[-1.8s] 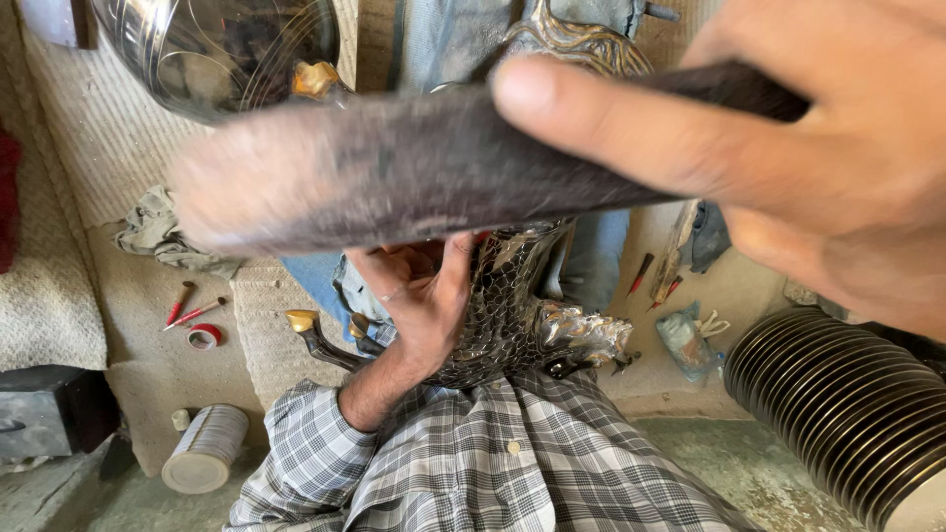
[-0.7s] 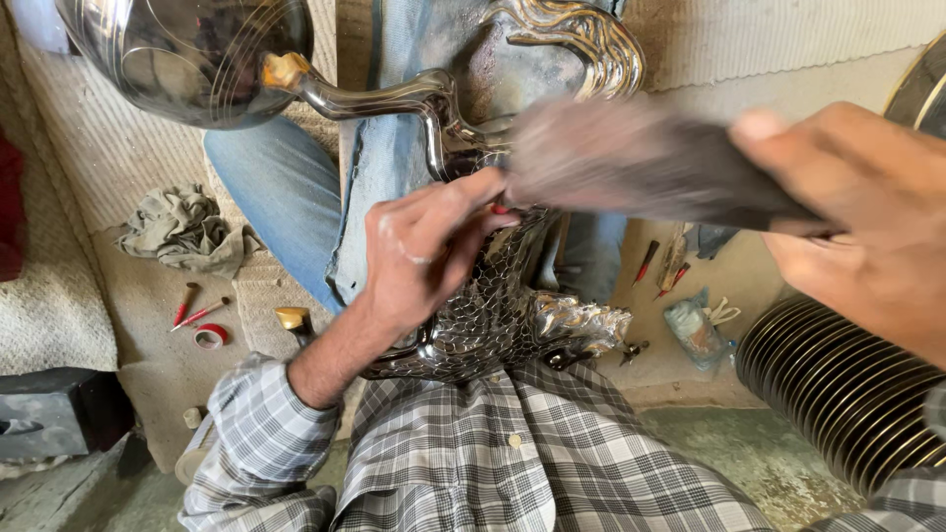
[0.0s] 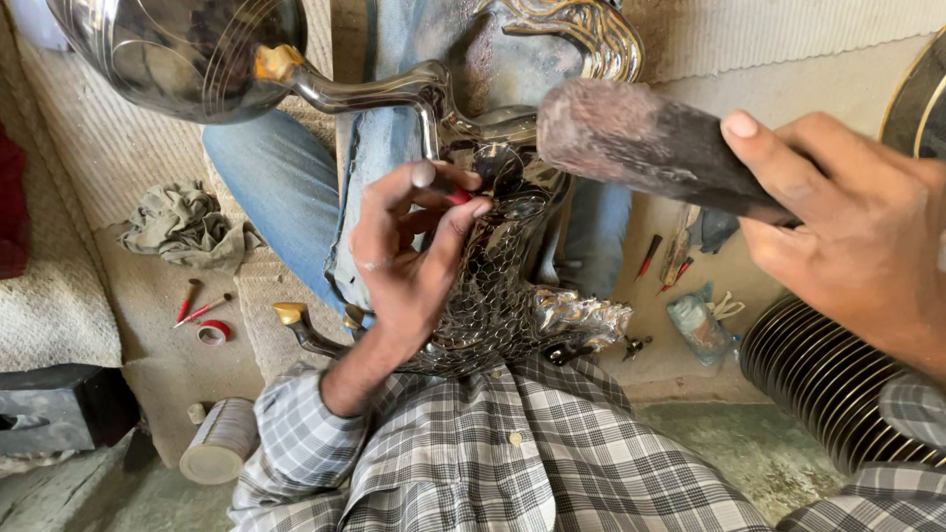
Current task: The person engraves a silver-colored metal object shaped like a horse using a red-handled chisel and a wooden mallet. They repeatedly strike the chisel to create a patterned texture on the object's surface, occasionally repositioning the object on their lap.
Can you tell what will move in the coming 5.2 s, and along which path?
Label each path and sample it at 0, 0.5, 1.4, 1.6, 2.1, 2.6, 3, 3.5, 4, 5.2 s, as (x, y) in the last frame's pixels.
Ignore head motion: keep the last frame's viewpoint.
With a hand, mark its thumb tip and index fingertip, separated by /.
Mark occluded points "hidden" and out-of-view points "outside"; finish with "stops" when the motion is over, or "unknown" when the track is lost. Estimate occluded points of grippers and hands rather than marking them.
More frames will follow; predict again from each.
dark wooden mallet: (668, 151) (617, 81) (546, 138) (518, 146) (507, 147) (592, 183) (633, 139) (745, 133) (685, 212) (616, 330)
red-handled chisel: (449, 191) (444, 205) (443, 203) hidden hidden hidden hidden (543, 166) (585, 200) (597, 250)
left hand: (477, 207)/(437, 171) (468, 215)/(421, 187) (465, 211)/(401, 184) (459, 213)/(375, 173) (455, 223)/(366, 202) (466, 230)/(408, 189) (485, 184)/(472, 162) (524, 183)/(544, 140) (546, 203)/(608, 177) (556, 216)/(641, 251)
right hand: (759, 198)/(734, 120) (732, 147)/(645, 67) (677, 142)/(540, 105) (644, 208)/(549, 140) (642, 206)/(607, 130) (681, 190)/(644, 123) (760, 157)/(668, 93) (748, 206)/(772, 95) (691, 268)/(771, 200) (574, 401)/(638, 368)

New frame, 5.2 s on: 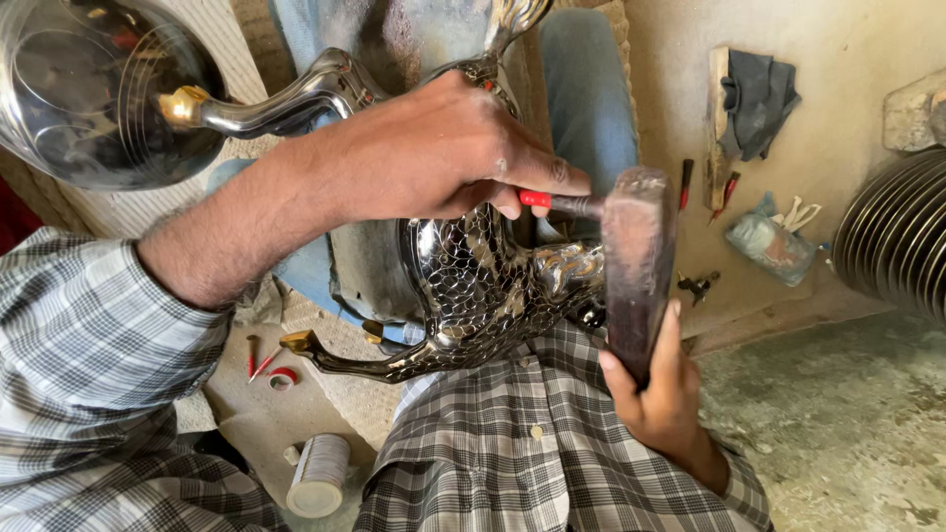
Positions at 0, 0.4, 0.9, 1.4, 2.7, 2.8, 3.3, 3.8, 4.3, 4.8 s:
dark wooden mallet: (636, 273) (695, 318) (710, 313) (644, 280) (781, 237) (795, 198) (684, 39) outside (662, 6) (653, 139)
red-handled chisel: (550, 202) (545, 221) (551, 215) (552, 213) (475, 121) (439, 122) (409, 141) (408, 136) (453, 128) (517, 151)
left hand: (500, 184)/(592, 187) (502, 208)/(583, 211) (507, 199)/(585, 198) (514, 181)/(591, 191) (472, 126)/(497, 87) (461, 129)/(446, 80) (436, 159)/(386, 109) (436, 160)/(389, 106) (460, 157)/(448, 92) (487, 181)/(530, 118)
right hand: (614, 360)/(671, 306) (606, 365)/(688, 326) (621, 363)/(702, 318) (603, 352)/(682, 320) (688, 332)/(736, 256) (716, 314)/(774, 226) (718, 121)/outside (707, 102)/outside (723, 116)/(665, 8) (696, 205)/(721, 117)

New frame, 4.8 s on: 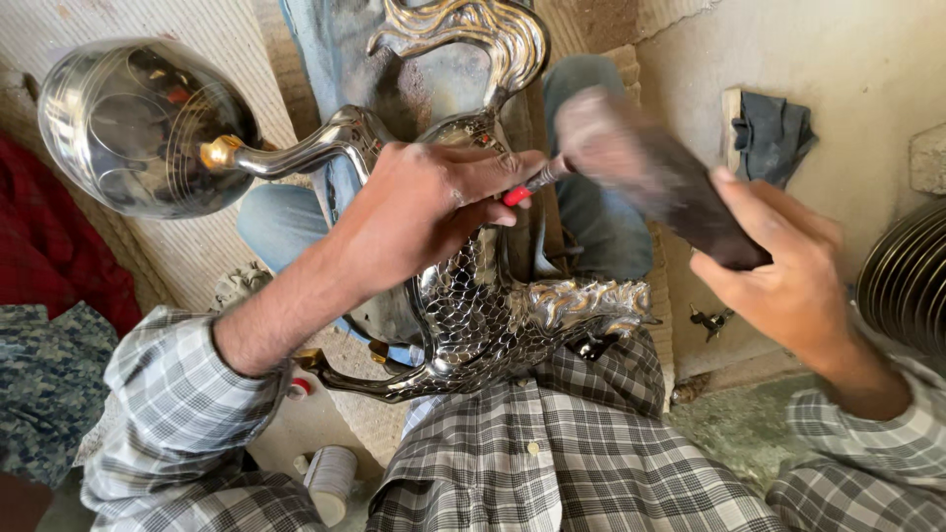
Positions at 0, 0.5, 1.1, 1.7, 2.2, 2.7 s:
dark wooden mallet: (662, 177) (755, 204) (822, 226) (863, 291) (823, 276) (698, 303)
red-handled chisel: (529, 186) (534, 208) (521, 182) (553, 213) (555, 222) (558, 254)
left hand: (500, 212)/(542, 157) (484, 213)/(560, 183) (494, 204)/(544, 163) (508, 206)/(588, 192) (505, 211)/(598, 204) (504, 230)/(600, 241)
right hand: (704, 241)/(727, 160) (717, 251)/(788, 206) (683, 247)/(771, 192) (760, 282)/(889, 264) (754, 279)/(857, 280) (718, 284)/(743, 299)

